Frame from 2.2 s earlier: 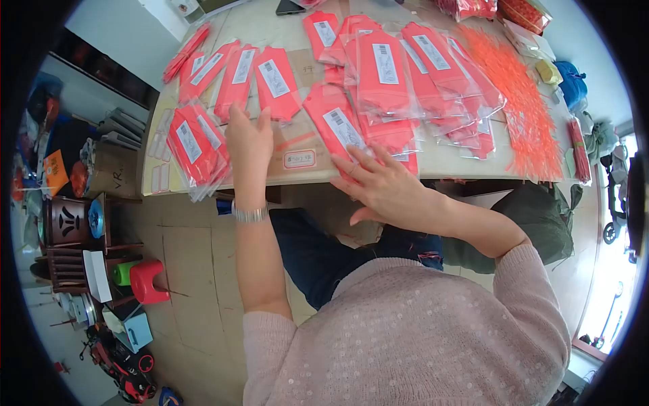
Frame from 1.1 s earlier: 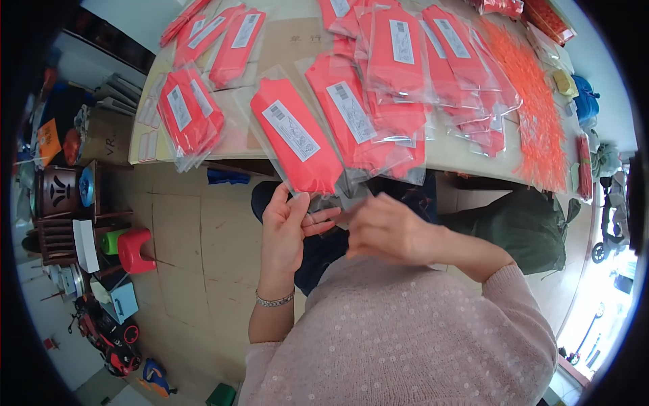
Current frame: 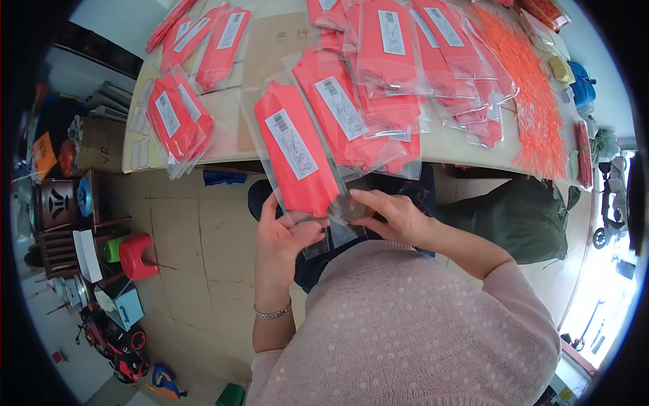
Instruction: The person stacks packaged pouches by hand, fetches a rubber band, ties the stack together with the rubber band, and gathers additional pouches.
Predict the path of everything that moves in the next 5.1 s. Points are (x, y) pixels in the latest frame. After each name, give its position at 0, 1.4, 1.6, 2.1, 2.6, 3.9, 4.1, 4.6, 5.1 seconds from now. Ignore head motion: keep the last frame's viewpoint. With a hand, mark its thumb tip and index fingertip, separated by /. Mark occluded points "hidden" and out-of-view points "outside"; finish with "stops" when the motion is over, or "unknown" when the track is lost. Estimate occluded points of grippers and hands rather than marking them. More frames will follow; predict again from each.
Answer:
red pouch in clear bag: (294, 150) (294, 163) (293, 161) (291, 157) (299, 164) (296, 164) (248, 141) (227, 95) (227, 95)
red pouch in clear bag: (340, 108) (340, 108) (340, 108) (340, 108) (340, 108) (340, 108) (340, 108) (343, 115) (331, 135)
left hand: (308, 213)/(291, 188) (322, 240)/(310, 224) (314, 238)/(307, 232) (300, 236)/(285, 222) (296, 230)/(266, 220) (308, 214)/(305, 198) (259, 193)/(252, 170) (246, 149)/(253, 134) (326, 189)/(340, 187)
right hand: (358, 224)/(349, 192) (345, 250)/(341, 229) (343, 239)/(344, 214) (343, 231)/(342, 215) (344, 213)/(344, 215) (350, 208)/(363, 197) (372, 172)/(380, 165) (317, 93)/(318, 83) (353, 233)/(351, 223)

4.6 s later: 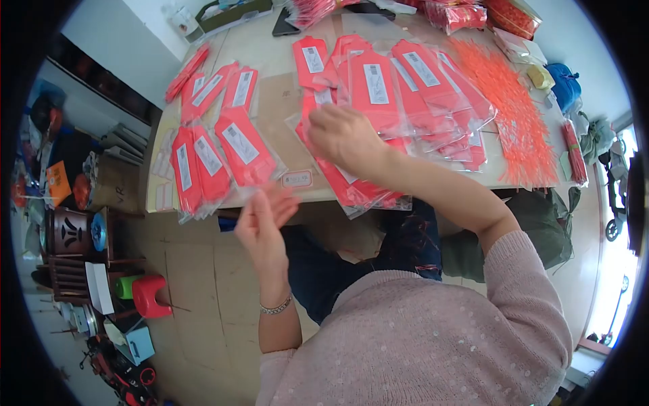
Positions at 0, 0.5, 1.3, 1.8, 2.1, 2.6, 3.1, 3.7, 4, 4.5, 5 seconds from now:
red pouch in clear bag: (340, 162) (333, 179) (327, 194) (332, 193) (329, 196) (330, 198) (328, 204) (317, 207) (321, 205) (324, 208) (332, 209)
left hand: (266, 193)/(270, 182) (332, 225)/(344, 223) (327, 241)/(335, 237) (352, 252)/(342, 234) (350, 253)/(336, 232) (352, 260)/(348, 251) (342, 263)/(333, 249) (325, 261)/(307, 250) (320, 263)/(301, 257) (323, 263)/(302, 261) (339, 263)/(334, 243)
right hand: (319, 147)/(318, 138) (357, 259)/(354, 251) (400, 246)/(394, 229) (372, 260)/(365, 252) (371, 261)/(368, 250) (377, 267)/(377, 247) (376, 255)/(376, 245) (366, 245)/(365, 243) (364, 246)/(363, 247) (364, 248)/(372, 246) (349, 252)/(373, 214)

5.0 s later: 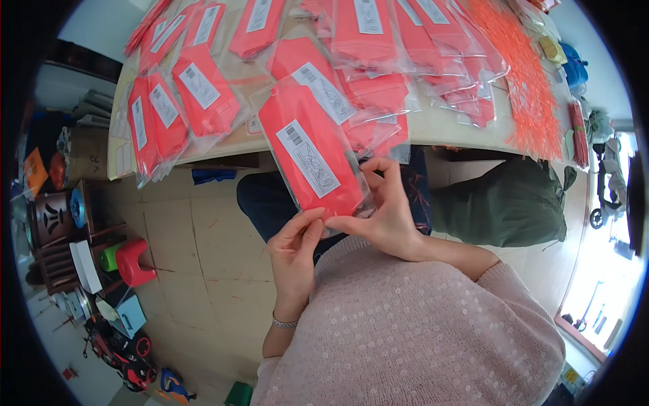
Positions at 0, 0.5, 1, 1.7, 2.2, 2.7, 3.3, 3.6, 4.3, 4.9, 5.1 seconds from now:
red pouch in clear bag: (309, 158) (317, 158) (179, 120) (171, 114) stops
red pouch in clear bag: (258, 19) (258, 19) (258, 19) (296, 117) (290, 122) (300, 147) (299, 144) (301, 146) (316, 137) (320, 139) (317, 149)
left hand: (318, 227)/(311, 202) (325, 218)/(311, 188) (189, 171)/(170, 155) (328, 173)/(338, 178) (326, 182)/(330, 181) (324, 230)/(322, 205) (322, 225)/(307, 202) (318, 220)/(294, 202) (310, 208)/(285, 198) (313, 211)/(294, 192) (322, 217)/(310, 192)
right hand: (331, 216)/(362, 167) (363, 184)/(369, 164) (296, 113)/(288, 94) (371, 205)/(366, 198) (384, 237)/(380, 230) (360, 222)/(355, 212) (365, 211)/(362, 205) (363, 211)/(356, 209) (368, 201)/(365, 202) (370, 201)/(387, 191) (353, 208)/(379, 177)

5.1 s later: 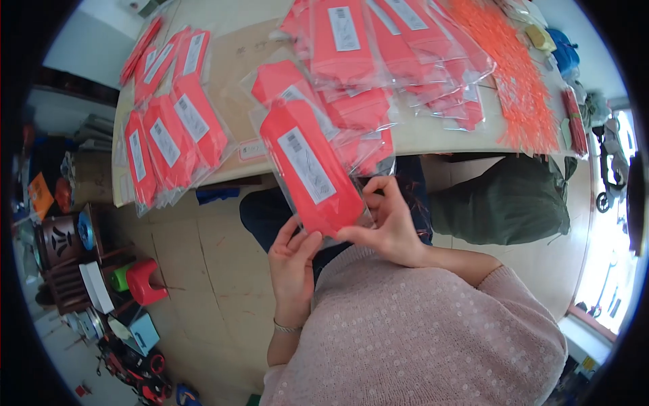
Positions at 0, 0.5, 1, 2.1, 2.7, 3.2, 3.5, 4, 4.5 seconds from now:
red pouch in clear bag: (168, 144) (168, 144) (168, 144) (168, 144) (180, 126) (181, 78) hidden hidden hidden
red pouch in clear bag: (309, 167) (217, 145) (201, 88) (201, 88) (189, 68) (211, 79) stops
stack of bagged red pouches: (141, 50) (141, 50) (141, 50) (141, 50) (141, 50) (142, 45) (142, 45) (124, 16) (120, 43)
red pouch in clear bag: (305, 114) (305, 114) (305, 114) (250, 88) (279, 71) stops
left hand: (315, 235)/(303, 211) (241, 227)/(211, 200) (300, 147)/(278, 142) (221, 123)/(199, 88) (153, 138)/(132, 129) (136, 55)/(129, 49) (135, 59)/(131, 55) (113, 36)/(128, 18) (92, 68)/(118, 35)
right hand: (341, 225)/(366, 193) (371, 169)/(353, 148) (379, 71)/(364, 59) (258, 94)/(256, 63) (170, 148)/(167, 103) (144, 129)/(143, 98) (149, 104)/(157, 97) (103, 19)/(110, 19) outside

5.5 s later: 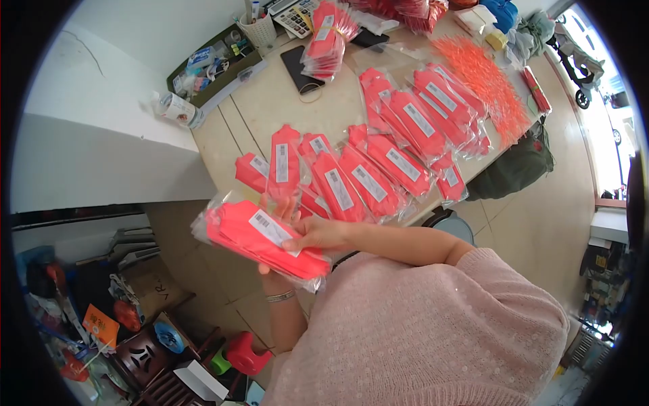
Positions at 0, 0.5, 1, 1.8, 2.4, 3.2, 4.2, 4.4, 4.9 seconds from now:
stack of bagged red pouches: (266, 239) (254, 241) (252, 232) (272, 231) (290, 232) (282, 230) (293, 218) (299, 221) (294, 242)
left hand: (266, 263)/(264, 199) (256, 240)/(255, 222) (252, 225)/(255, 215) (279, 244)/(283, 222) (290, 235)/(294, 212) (288, 241)/(291, 221) (298, 214)/(286, 207) (300, 217)/(274, 209) (300, 245)/(278, 223)
right hand: (283, 241)/(275, 241) (269, 204)/(274, 171) (275, 200)/(262, 170) (288, 275)/(285, 236) (366, 210)/(378, 177) (297, 259)/(294, 236) (304, 240)/(308, 218) (305, 201)/(305, 184) (308, 164)/(308, 142)

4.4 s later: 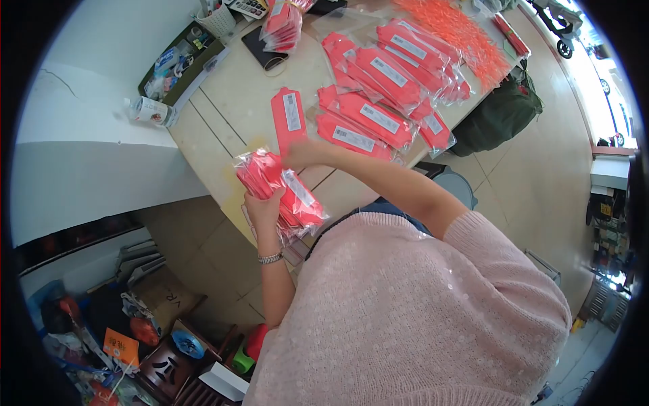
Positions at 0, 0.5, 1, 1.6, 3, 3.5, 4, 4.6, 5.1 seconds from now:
stack of bagged red pouches: (283, 193) (279, 213) (283, 199) (257, 197) (268, 196) (306, 166) stops
red pouch in clear bag: (377, 118) (377, 118) (371, 110) (347, 98) (296, 129) hidden hidden hidden hidden
red pouch in clear bag: (354, 140) (354, 140) (354, 140) (354, 140) (296, 129) hidden hidden hidden hidden
red pouch in clear bag: (388, 75) (388, 75) (388, 75) (388, 75) (388, 75) (388, 75) (362, 97) hidden hidden
left hand: (281, 188)/(255, 185) (284, 214)/(259, 197) (293, 208)/(274, 190) (263, 202)/(248, 190) (275, 195)/(255, 183) (315, 160)/(275, 150) stops
right hand: (286, 172)/(284, 156) (283, 135)/(279, 113) (388, 136)/(384, 117) (365, 116)/(368, 103) (295, 146)/(298, 119) (329, 172)/(322, 157) (370, 120)/(367, 111) (354, 71)/(362, 49) (404, 111)/(400, 92)

